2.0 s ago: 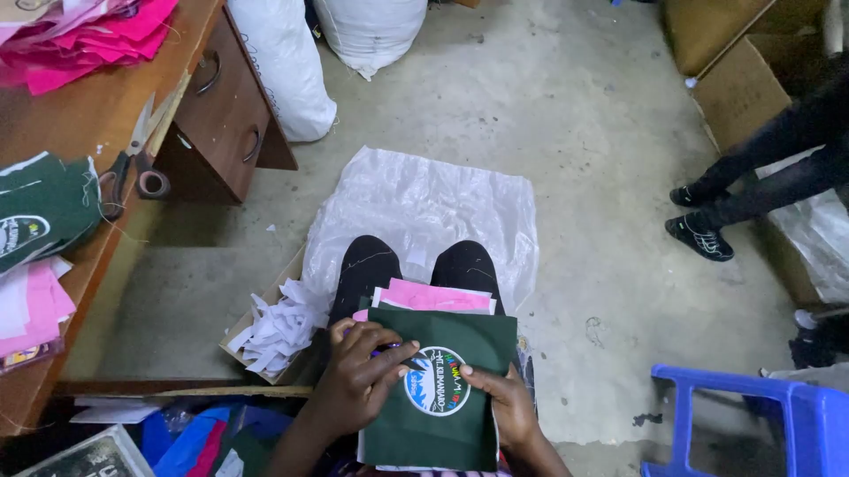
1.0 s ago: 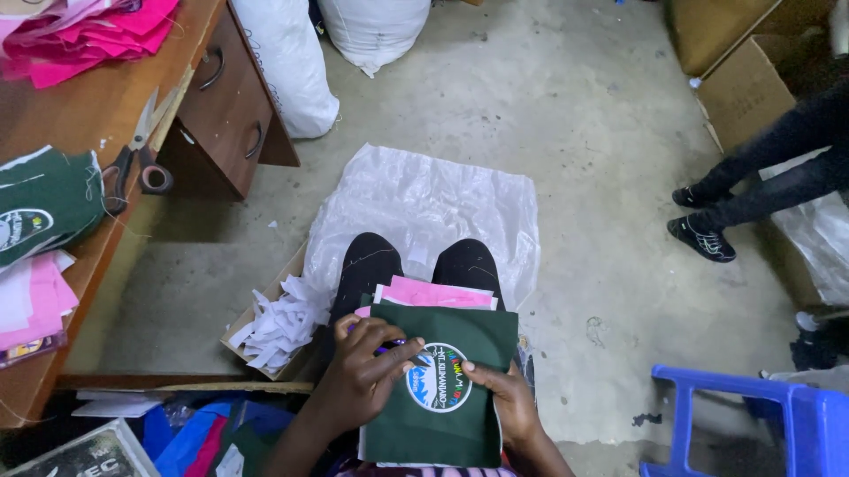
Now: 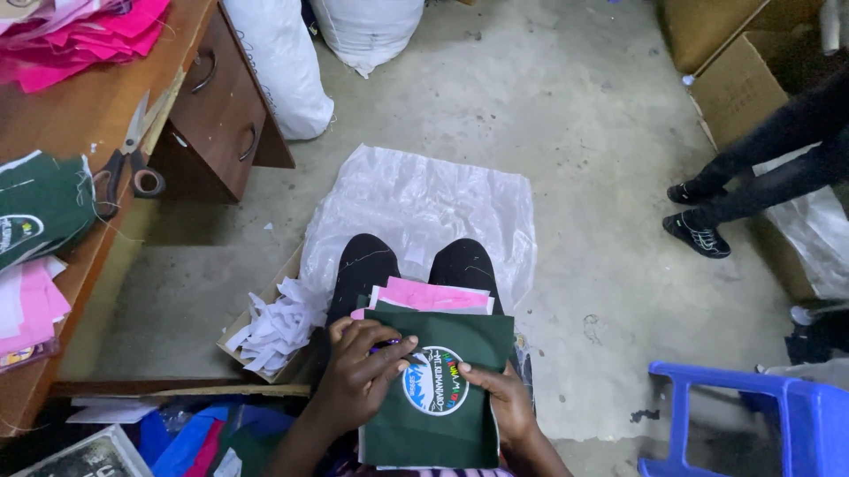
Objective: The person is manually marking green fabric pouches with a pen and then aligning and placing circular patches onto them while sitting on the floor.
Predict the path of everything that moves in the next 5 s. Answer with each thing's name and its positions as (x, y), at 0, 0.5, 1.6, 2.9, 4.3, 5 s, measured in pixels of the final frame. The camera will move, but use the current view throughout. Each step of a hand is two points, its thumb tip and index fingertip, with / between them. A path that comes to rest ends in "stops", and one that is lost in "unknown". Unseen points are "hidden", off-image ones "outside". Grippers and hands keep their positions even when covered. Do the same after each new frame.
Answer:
small purple thread snips: (393, 348) (394, 350) (393, 350) (403, 364) stops
left hand: (403, 367)/(415, 341) (403, 370)/(418, 345) (406, 373)/(419, 350) (411, 386)/(423, 356) (414, 371)/(419, 350) (408, 373)/(420, 349)

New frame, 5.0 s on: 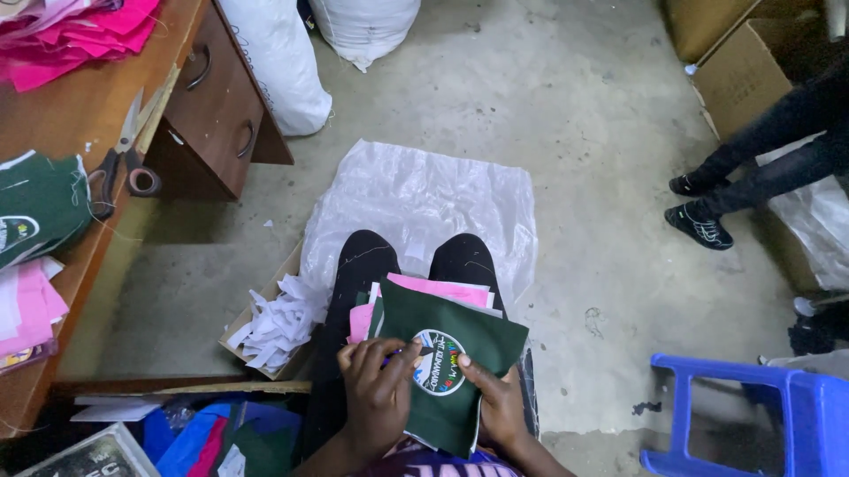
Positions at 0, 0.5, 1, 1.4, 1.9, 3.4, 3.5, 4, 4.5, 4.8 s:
small purple thread snips: (402, 352) (419, 364) (419, 366) (438, 389) (435, 385) (433, 390) (435, 387) (438, 385) hidden hidden
left hand: (409, 368)/(420, 343) (430, 371)/(427, 342) (430, 374)/(426, 345) (440, 396)/(446, 368) (438, 394)/(444, 366) (441, 394)/(442, 370) (438, 395)/(442, 369) (438, 386)/(445, 363) (442, 403)/(449, 378) (438, 398)/(445, 371)
right hand: (465, 363)/(463, 343) (475, 360)/(470, 343) (478, 351)/(471, 337) (472, 351)/(463, 357) (473, 348)/(464, 351) (471, 352)/(460, 351) (472, 351)/(462, 350) (472, 352)/(463, 355) (478, 344)/(468, 348) (479, 344)/(469, 358)

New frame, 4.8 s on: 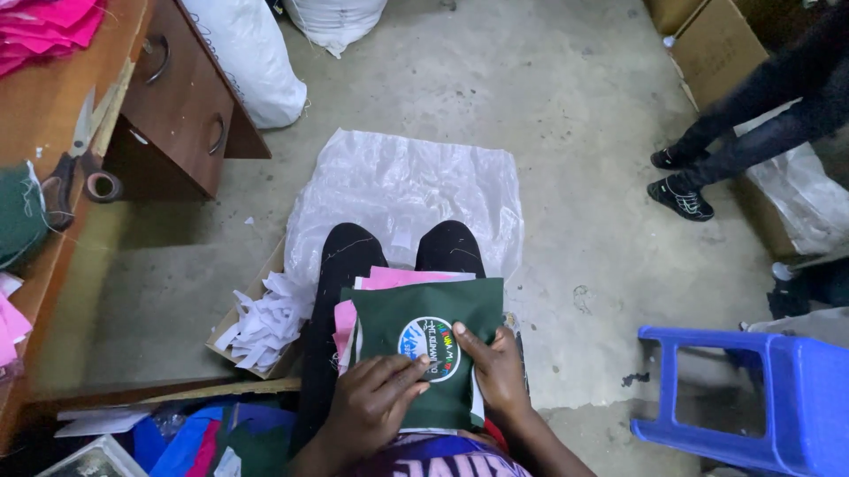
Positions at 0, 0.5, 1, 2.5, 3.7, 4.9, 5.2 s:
green fabric piece with round embroidered logo: (427, 351) (427, 352) (431, 364) (433, 309) stops
small purple thread snips: hidden hidden (342, 342) (406, 361) stops
left hand: (420, 387)/(425, 361) (424, 391)/(427, 365) (371, 346)/(368, 337) (412, 371)/(413, 339) (405, 368)/(402, 346) (406, 362)/(400, 343) (408, 361)/(405, 343)
right hand: (460, 331)/(451, 345) (458, 331)/(449, 341) (464, 329)/(455, 333) (462, 330)/(455, 312) (459, 336)/(452, 310) (453, 341)/(447, 308) (457, 342)/(459, 306)

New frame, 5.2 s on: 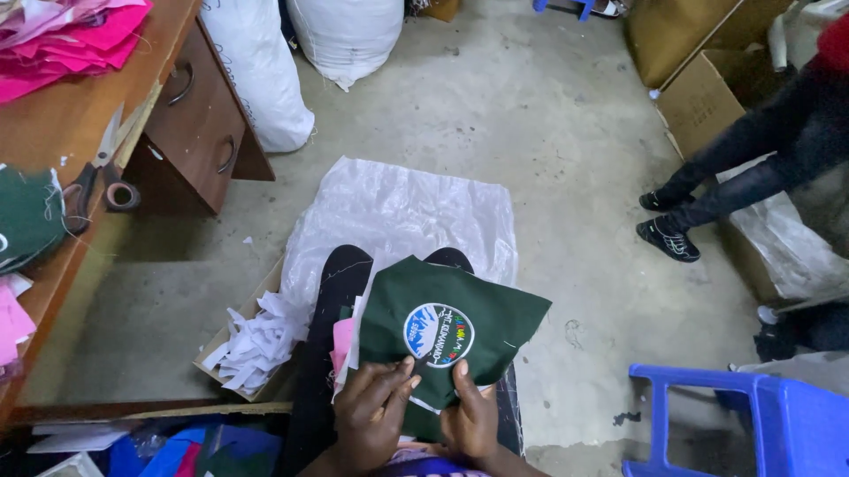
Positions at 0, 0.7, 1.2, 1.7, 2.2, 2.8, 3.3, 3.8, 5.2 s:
left hand: (413, 383)/(411, 364) (419, 391)/(417, 365) (421, 389)/(416, 363) (414, 382)/(412, 358) (415, 383)/(419, 357) (425, 391)/(425, 360) (426, 395)/(429, 363) (428, 392)/(430, 367) (431, 383)/(426, 360)
right hand: (460, 367)/(462, 332) (458, 369)/(468, 331) (455, 365)/(454, 332) (459, 360)/(457, 327) (459, 363)/(461, 327) (458, 361)/(455, 333) (460, 362)/(451, 340) (458, 375)/(457, 350) (457, 374)/(458, 339)

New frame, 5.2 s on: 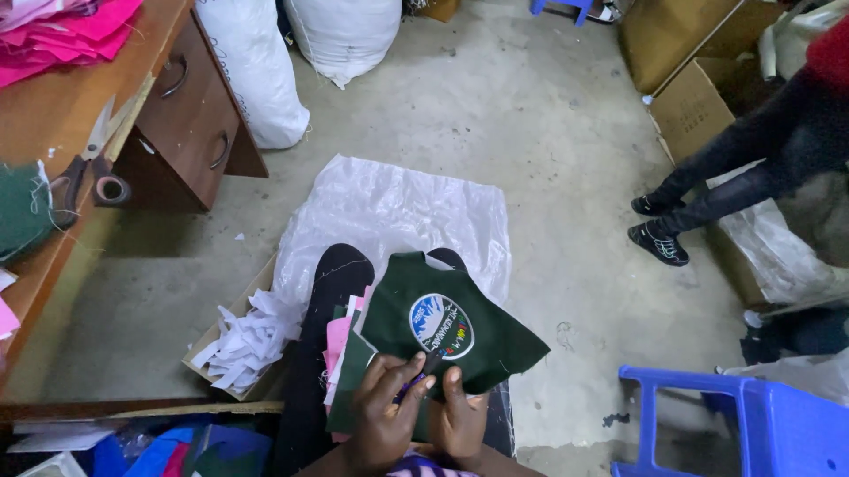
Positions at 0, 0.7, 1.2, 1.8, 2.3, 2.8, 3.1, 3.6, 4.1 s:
green fabric piece with round embroidered logo: (444, 326) (445, 329) (422, 358) (430, 331) (442, 329) (443, 336) stops
small purple thread snips: (417, 378) (401, 372) (341, 334) (346, 336) (402, 377) (400, 380) stops
left hand: (428, 383)/(424, 360) (418, 377)/(406, 352) (379, 342)/(365, 316) (370, 340)/(354, 317) (410, 384)/(410, 353) stops
right hand: (454, 374)/(456, 339) (459, 372)/(468, 336) (466, 362)/(457, 350) (445, 363)/(448, 328) (463, 362)/(453, 338) (459, 376)/(462, 340) stops

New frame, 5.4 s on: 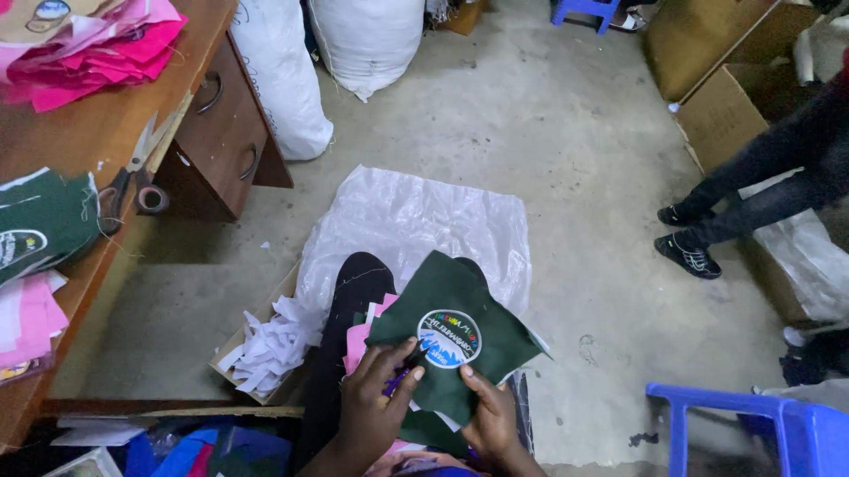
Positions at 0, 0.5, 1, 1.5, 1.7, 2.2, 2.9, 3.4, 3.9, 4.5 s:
green fabric piece with round embroidered logo: (450, 338) (426, 341) (446, 340) (442, 365) (442, 370) (441, 376) stops
small purple thread snips: (402, 371) (337, 329) (348, 354) (413, 392) (406, 395) (410, 399) stops
left hand: (418, 375)/(414, 343) (360, 328)/(369, 316) (371, 352)/(364, 327) (421, 399)/(427, 357) (414, 406)/(419, 377) (412, 411)/(424, 385) (412, 412)/(420, 384) (415, 410)/(423, 390) stops
right hand: (465, 373)/(462, 346) (513, 357)/(481, 342) (470, 363)/(466, 342) (476, 380)/(462, 369) (474, 383)/(463, 362) (473, 384)/(460, 372) stops

